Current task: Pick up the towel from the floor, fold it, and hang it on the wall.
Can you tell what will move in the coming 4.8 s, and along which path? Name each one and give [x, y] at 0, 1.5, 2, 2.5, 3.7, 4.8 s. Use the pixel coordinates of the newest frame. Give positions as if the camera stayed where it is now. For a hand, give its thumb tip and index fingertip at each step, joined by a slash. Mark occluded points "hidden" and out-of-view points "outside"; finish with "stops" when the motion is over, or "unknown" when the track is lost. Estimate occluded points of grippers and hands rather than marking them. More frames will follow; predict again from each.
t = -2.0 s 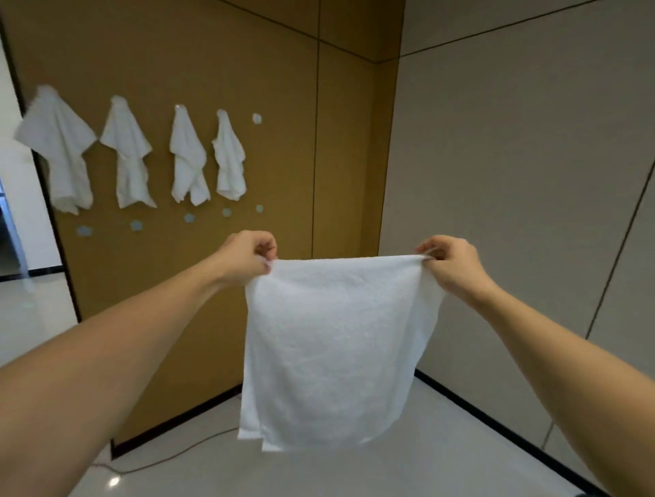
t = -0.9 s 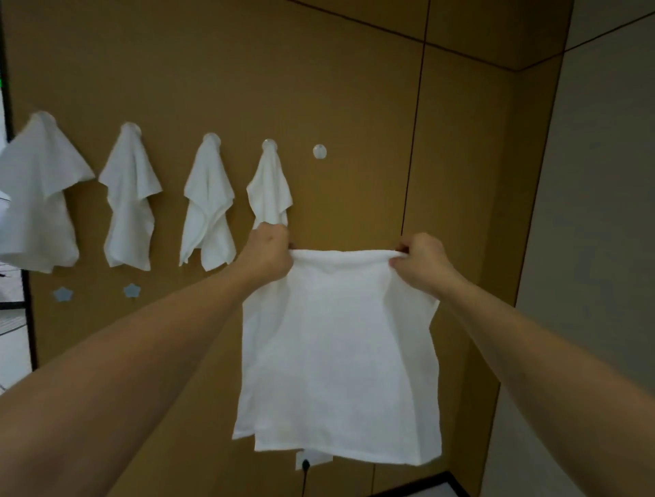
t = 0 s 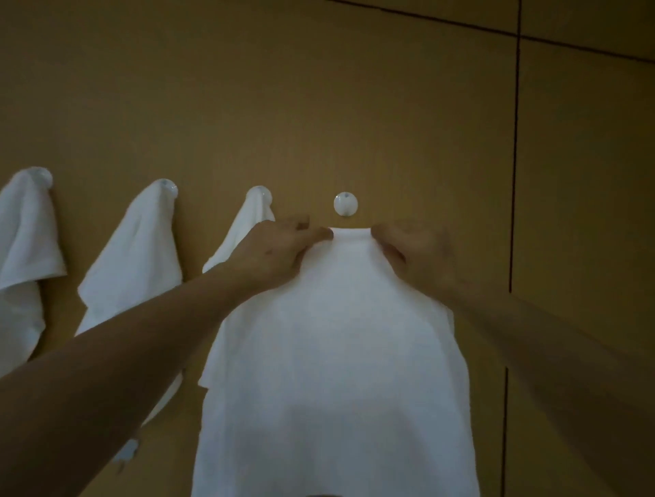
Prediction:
white towel: [338, 374] [342, 320] [350, 304] [350, 304] hidden hidden
left hand: [304, 246]/[328, 231] [320, 292]/[336, 299] [296, 393]/[299, 361] unknown
right hand: [382, 240]/[377, 233] [352, 312]/[344, 323] [362, 420]/[375, 418] unknown

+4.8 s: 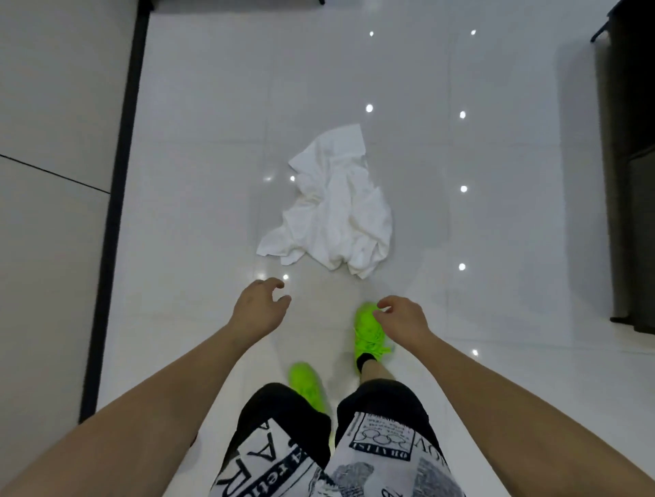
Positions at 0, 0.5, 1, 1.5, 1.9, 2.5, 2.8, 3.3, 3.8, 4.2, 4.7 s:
white towel: [293, 234] [293, 234] [293, 234] [290, 228] [292, 215] [289, 138] outside hidden hidden hidden hidden
left hand: [288, 295]/[281, 284] [282, 249]/[280, 247] [266, 249]/[265, 250] [274, 263]/[273, 264] [279, 245]/[278, 244] [276, 80]/[276, 12] unknown
right hand: [374, 313]/[377, 307] [330, 267]/[332, 269] [289, 254]/[285, 247] [290, 241]/[287, 241] [285, 224]/[291, 225] [288, 54]/[303, 55] unknown

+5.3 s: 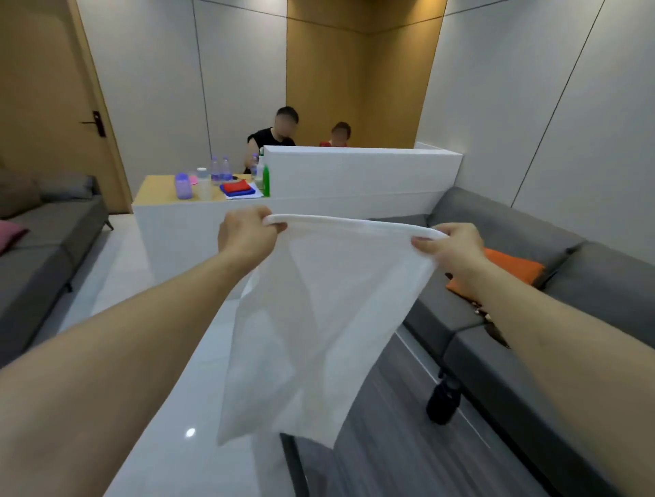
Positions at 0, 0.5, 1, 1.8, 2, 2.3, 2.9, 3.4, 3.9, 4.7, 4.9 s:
white towel: [317, 318] [416, 331] [469, 492] outside outside outside outside outside hidden hidden hidden
left hand: [283, 221]/[277, 231] [339, 314]/[342, 319] outside outside outside outside outside outside unknown
right hand: [411, 240]/[417, 242] [466, 313]/[463, 311] outside outside outside/[510, 495] outside outside outside unknown

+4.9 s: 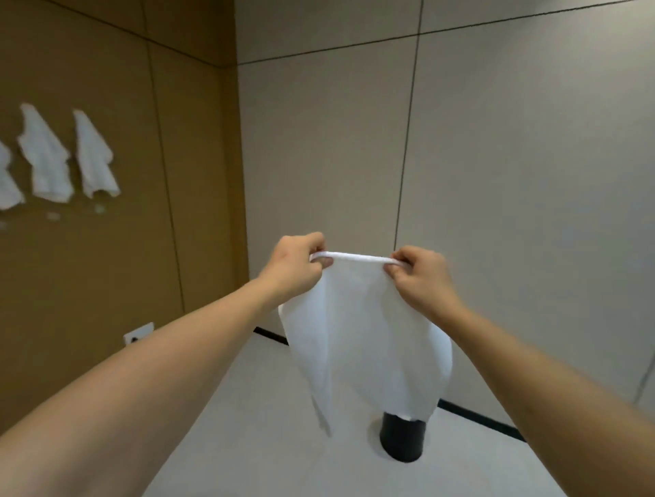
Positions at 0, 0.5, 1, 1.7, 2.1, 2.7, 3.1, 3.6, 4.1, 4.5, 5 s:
white towel: [366, 338] [161, 275] [30, 265] outside outside outside outside outside outside outside hidden
left hand: [327, 259]/[318, 261] [129, 210]/[120, 212] outside outside outside outside outside outside outside outside [92, 370]/[111, 362]
right hand: [389, 266]/[390, 268] [178, 211]/[179, 215] [36, 214]/[38, 218] outside outside outside outside outside outside outside [87, 394]/[115, 386]

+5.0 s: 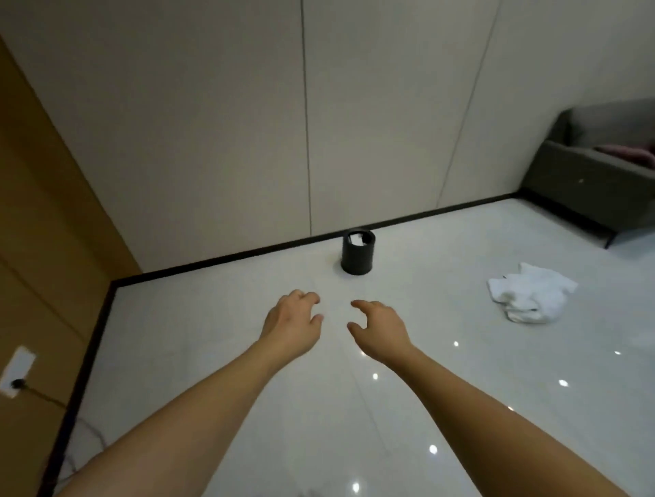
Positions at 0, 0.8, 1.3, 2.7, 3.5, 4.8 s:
white towel: [537, 307] [537, 307] [537, 307] [537, 307] [562, 280] outside
left hand: [320, 308]/[316, 293] [498, 231]/[499, 227] [521, 216]/[522, 213] [520, 278]/[517, 279] [564, 260]/[560, 261] outside
right hand: [349, 322]/[353, 300] [519, 260]/[529, 258] [542, 241]/[548, 244] [535, 294]/[535, 296] [577, 273]/[576, 274] outside

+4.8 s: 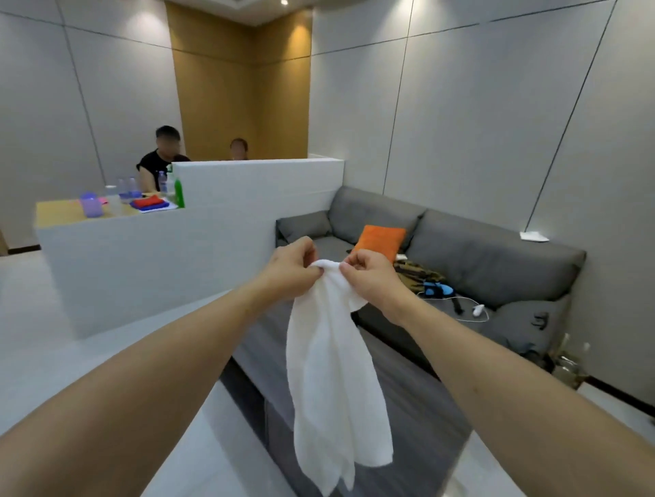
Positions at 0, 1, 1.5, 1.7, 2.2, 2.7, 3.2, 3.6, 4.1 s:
white towel: [336, 379] [339, 284] [362, 275] [369, 282] [326, 277] [330, 269] [373, 277] [365, 272] [331, 277]
left hand: [316, 266]/[312, 265] [298, 189]/[301, 190] [374, 218]/[369, 221] [358, 187]/[350, 197] [343, 175]/[341, 176] [332, 168]/[335, 173] [379, 219]/[365, 179] [353, 196]/[361, 198] [299, 213]/[305, 204]
right hand: [339, 263]/[342, 269] [371, 251]/[373, 250] [374, 201]/[377, 208] [390, 233]/[371, 224] [371, 266]/[358, 251] [363, 249]/[360, 247] [378, 188]/[373, 200] [392, 225]/[385, 217] [358, 205]/[365, 211]

